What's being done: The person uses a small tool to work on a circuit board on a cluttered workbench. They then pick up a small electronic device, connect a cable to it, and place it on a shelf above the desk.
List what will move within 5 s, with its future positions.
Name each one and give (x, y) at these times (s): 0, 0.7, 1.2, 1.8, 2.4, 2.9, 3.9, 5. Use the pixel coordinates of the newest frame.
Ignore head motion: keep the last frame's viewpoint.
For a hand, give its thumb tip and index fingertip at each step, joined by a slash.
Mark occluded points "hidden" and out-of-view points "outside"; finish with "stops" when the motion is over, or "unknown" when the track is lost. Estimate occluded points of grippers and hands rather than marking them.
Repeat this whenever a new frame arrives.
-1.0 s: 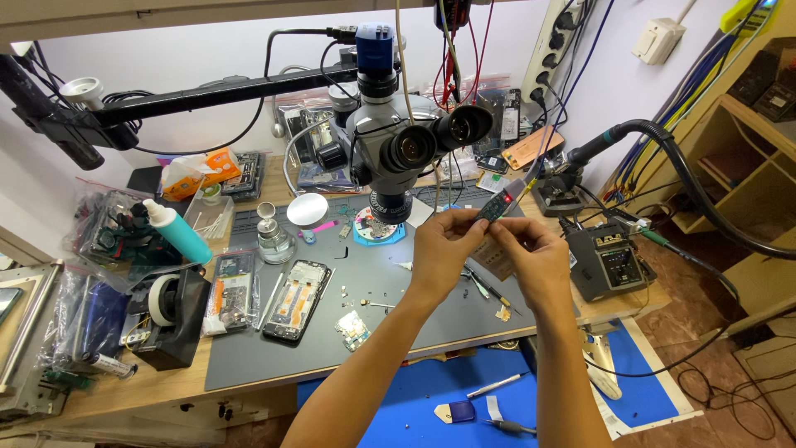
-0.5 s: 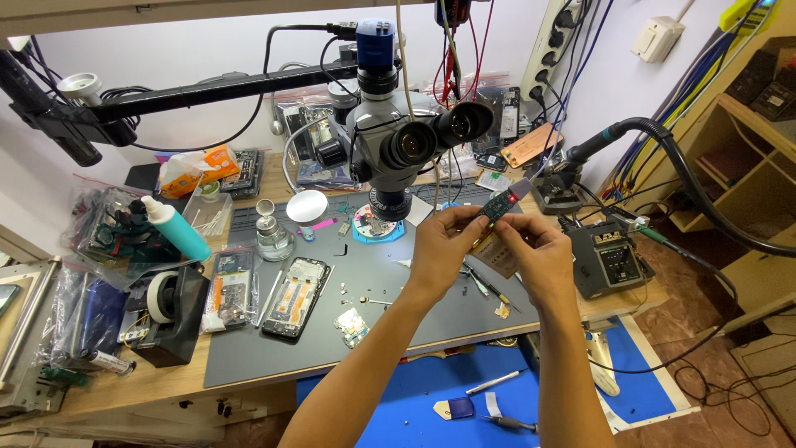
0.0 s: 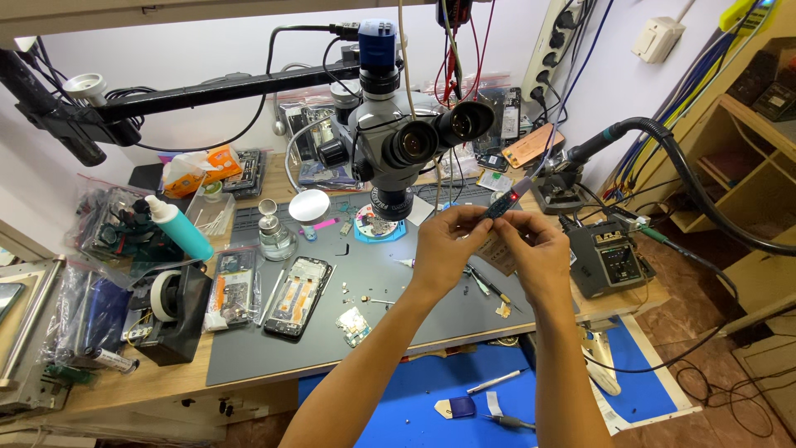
small charging circuit board with LED and cable: (502, 204) (505, 206) (542, 192) (544, 177) (527, 175) (522, 181) (521, 183) (520, 170)
yellow-edged phone battery: (498, 253) (503, 254) (509, 237) (507, 229) (511, 243) (514, 248) (521, 255) (518, 194)
left hand: (491, 222)/(487, 210) (493, 225)/(492, 211) (519, 225)/(510, 205) (508, 200)/(502, 197) (506, 207)/(498, 207) (510, 203)/(499, 199) (507, 218)/(510, 210) (511, 199)/(518, 179)
right hand: (494, 221)/(499, 217) (494, 222)/(501, 218) (526, 211)/(527, 214) (526, 195)/(531, 193) (519, 192)/(521, 187) (516, 197)/(514, 203) (527, 197)/(530, 192) (550, 188)/(539, 162)

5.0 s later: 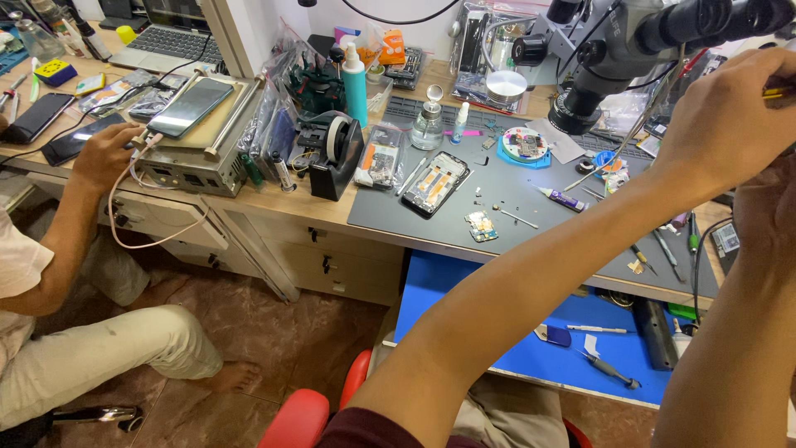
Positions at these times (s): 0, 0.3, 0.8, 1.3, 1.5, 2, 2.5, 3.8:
yellow-edged phone battery: (774, 118) outside outside outside outside outside outside outside

